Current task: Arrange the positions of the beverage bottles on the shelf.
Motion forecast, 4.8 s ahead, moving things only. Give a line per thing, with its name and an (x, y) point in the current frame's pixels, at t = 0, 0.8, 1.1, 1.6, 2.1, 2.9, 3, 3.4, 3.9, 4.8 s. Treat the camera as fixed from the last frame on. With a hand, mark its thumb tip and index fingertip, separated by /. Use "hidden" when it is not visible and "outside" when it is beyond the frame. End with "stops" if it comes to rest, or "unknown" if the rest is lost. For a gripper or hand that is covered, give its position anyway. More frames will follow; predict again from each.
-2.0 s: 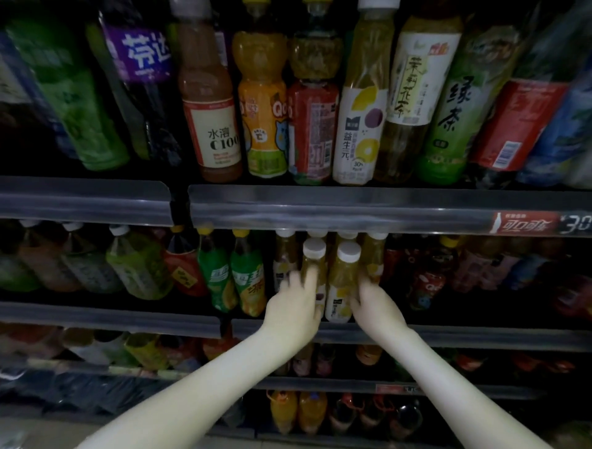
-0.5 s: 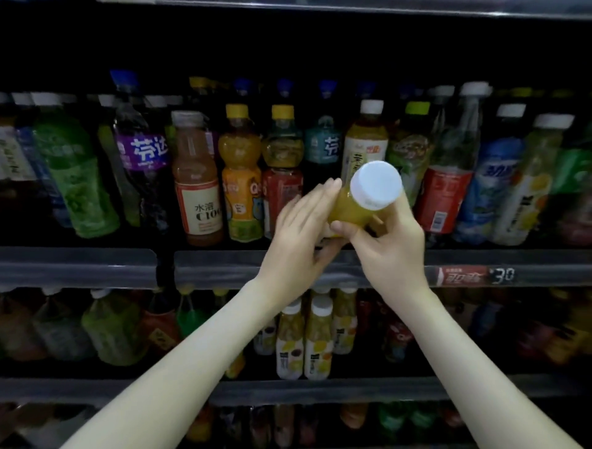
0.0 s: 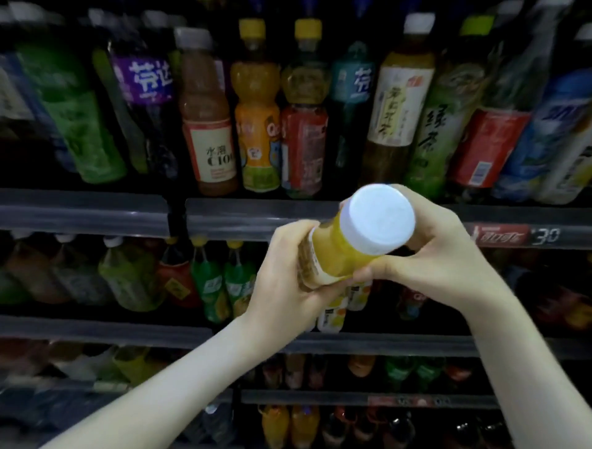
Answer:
yellow juice bottle with passion fruit label: (335, 248) (269, 301) (269, 291) stops
red-label Qoo bottle: (304, 120) (304, 120) (304, 120) (304, 120) (307, 119) (455, 335) (455, 334) (433, 321) (406, 299) hidden
left hand: (352, 267)/(321, 221) (260, 329)/(250, 280) (254, 324)/(254, 276) (224, 218)/(213, 176) (274, 146)/(255, 77) (468, 382)/(449, 320) (465, 373)/(442, 316) (416, 339)/(411, 298) (427, 306)/(420, 264) (349, 257)/(364, 233)
right hand: (341, 272)/(344, 197) (262, 298)/(269, 276) (273, 302)/(266, 255) (255, 211)/(255, 175) (274, 124)/(335, 64) (442, 378)/(437, 345) (444, 369)/(444, 334) (420, 339)/(431, 308) (387, 314)/(406, 285) (368, 293)/(379, 263)

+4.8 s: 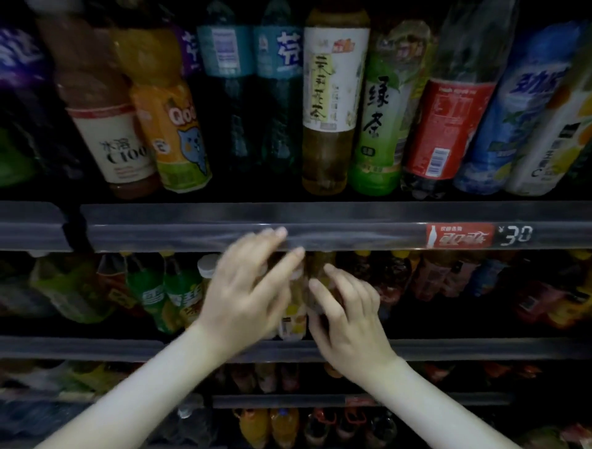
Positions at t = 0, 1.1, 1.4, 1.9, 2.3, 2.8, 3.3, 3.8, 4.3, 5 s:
orange Qoo bottle: (165, 109) (313, 149) (424, 308) (446, 300) (418, 280) (422, 287) stops
yellow juice bottle with citrus label: (560, 134) (560, 134) (560, 134) (560, 134) (560, 134) (560, 134) (567, 98) outside (413, 317) (320, 294)
left hand: (283, 266)/(294, 238) (287, 220)/(241, 150) (375, 351)/(377, 305) (385, 304)/(364, 264) (383, 301)/(369, 261) (529, 237)/(510, 211) (480, 161)/(507, 90) (520, 200)/outside (323, 345)/(323, 303) (289, 333)/(293, 288)
right hand: (313, 303)/(315, 273) (244, 214)/(285, 141) (396, 346)/(413, 299) (422, 318)/(445, 288) (404, 295)/(420, 271) (514, 247)/(512, 214) (551, 106)/outside outside (380, 354)/(403, 305) (301, 312)/(321, 290)

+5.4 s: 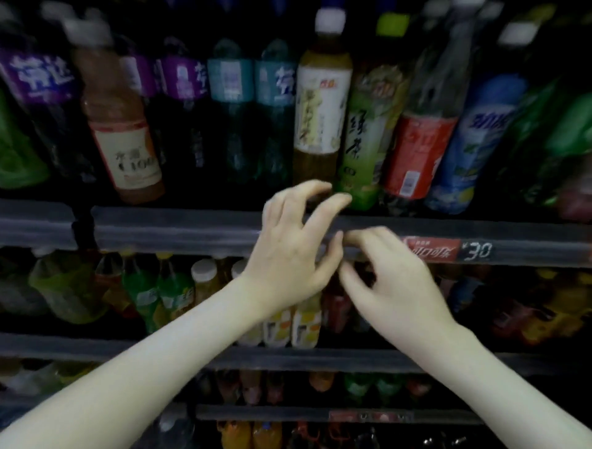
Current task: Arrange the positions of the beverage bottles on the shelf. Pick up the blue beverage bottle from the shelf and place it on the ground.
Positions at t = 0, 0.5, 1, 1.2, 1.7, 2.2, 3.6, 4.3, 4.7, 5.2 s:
blue-label iced tea bottle: (479, 130) (479, 130) (479, 130) (471, 138) (499, 97) (181, 132) outside outside stops
pink C100 bottle: (118, 125) (118, 125) (118, 125) (118, 125) (118, 125) (118, 125) (118, 125) (119, 125) outside outside
left hand: (335, 227)/(339, 191) (385, 166)/(399, 87) (362, 166)/(361, 90) (369, 174)/(372, 92) (329, 170)/(317, 106) (73, 166)/(36, 103) outside (14, 156)/outside outside outside
right hand: (342, 260)/(337, 244) (398, 149)/(451, 115) (470, 130)/(528, 95) (447, 149)/(491, 125) (440, 142)/(498, 80) (125, 185)/(156, 121) outside (98, 149)/(143, 105) outside outside

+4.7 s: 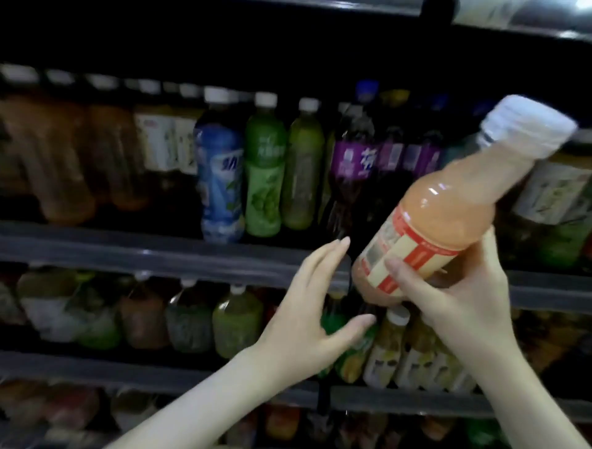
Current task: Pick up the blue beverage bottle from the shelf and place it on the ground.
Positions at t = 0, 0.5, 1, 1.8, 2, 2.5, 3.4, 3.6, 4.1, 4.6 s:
pink C100 bottle: (435, 222) outside outside outside outside outside outside outside outside outside
left hand: (375, 309)/(354, 233) outside outside outside outside outside outside outside outside outside
right hand: (380, 257)/(434, 204) outside outside outside outside outside outside outside outside outside

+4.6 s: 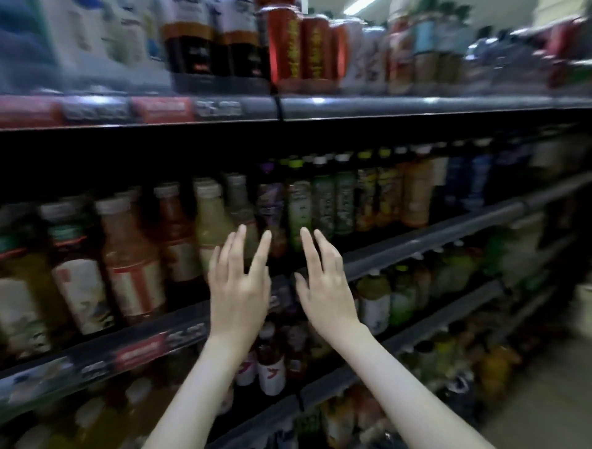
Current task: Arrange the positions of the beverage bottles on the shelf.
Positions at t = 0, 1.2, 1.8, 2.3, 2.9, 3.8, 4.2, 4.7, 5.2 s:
white-label jasmine tea bottle: hidden (547, 158) (547, 158) (542, 156) (580, 147) (573, 218) (551, 222) (521, 174) (446, 179)
left hand: (262, 266)/(262, 233) (585, 208)/(582, 184) (550, 174)/(544, 156) (533, 170)/(534, 149) (572, 169)/(569, 142) outside/(569, 210) (578, 227)/(555, 209) (501, 194)/(486, 175) (438, 195)/(435, 168)
right hand: (297, 276)/(308, 228) outside (568, 169)/(579, 155) (534, 159)/(552, 137) (573, 152)/(591, 137) (582, 201)/(562, 202) (561, 210)/(541, 206) (540, 173)/(527, 163) (450, 179)/(449, 174)

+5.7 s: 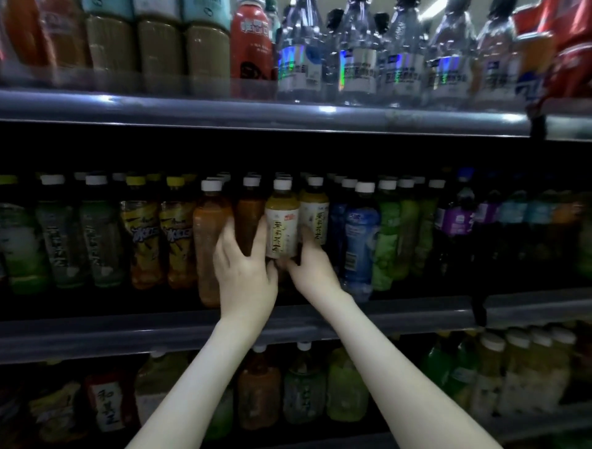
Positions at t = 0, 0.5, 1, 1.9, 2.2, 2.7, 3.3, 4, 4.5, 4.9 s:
green tea bottle with lime cap: outside outside outside outside outside outside outside outside outside (13, 247)
left hand: (268, 264)/(260, 219) (518, 277)/(508, 243) outside outside outside outside outside/(323, 448) outside outside (22, 270)/(13, 241)
right hand: (281, 254)/(289, 226) (542, 273)/(533, 249) outside outside outside outside outside/(312, 445) outside outside (16, 261)/(28, 257)

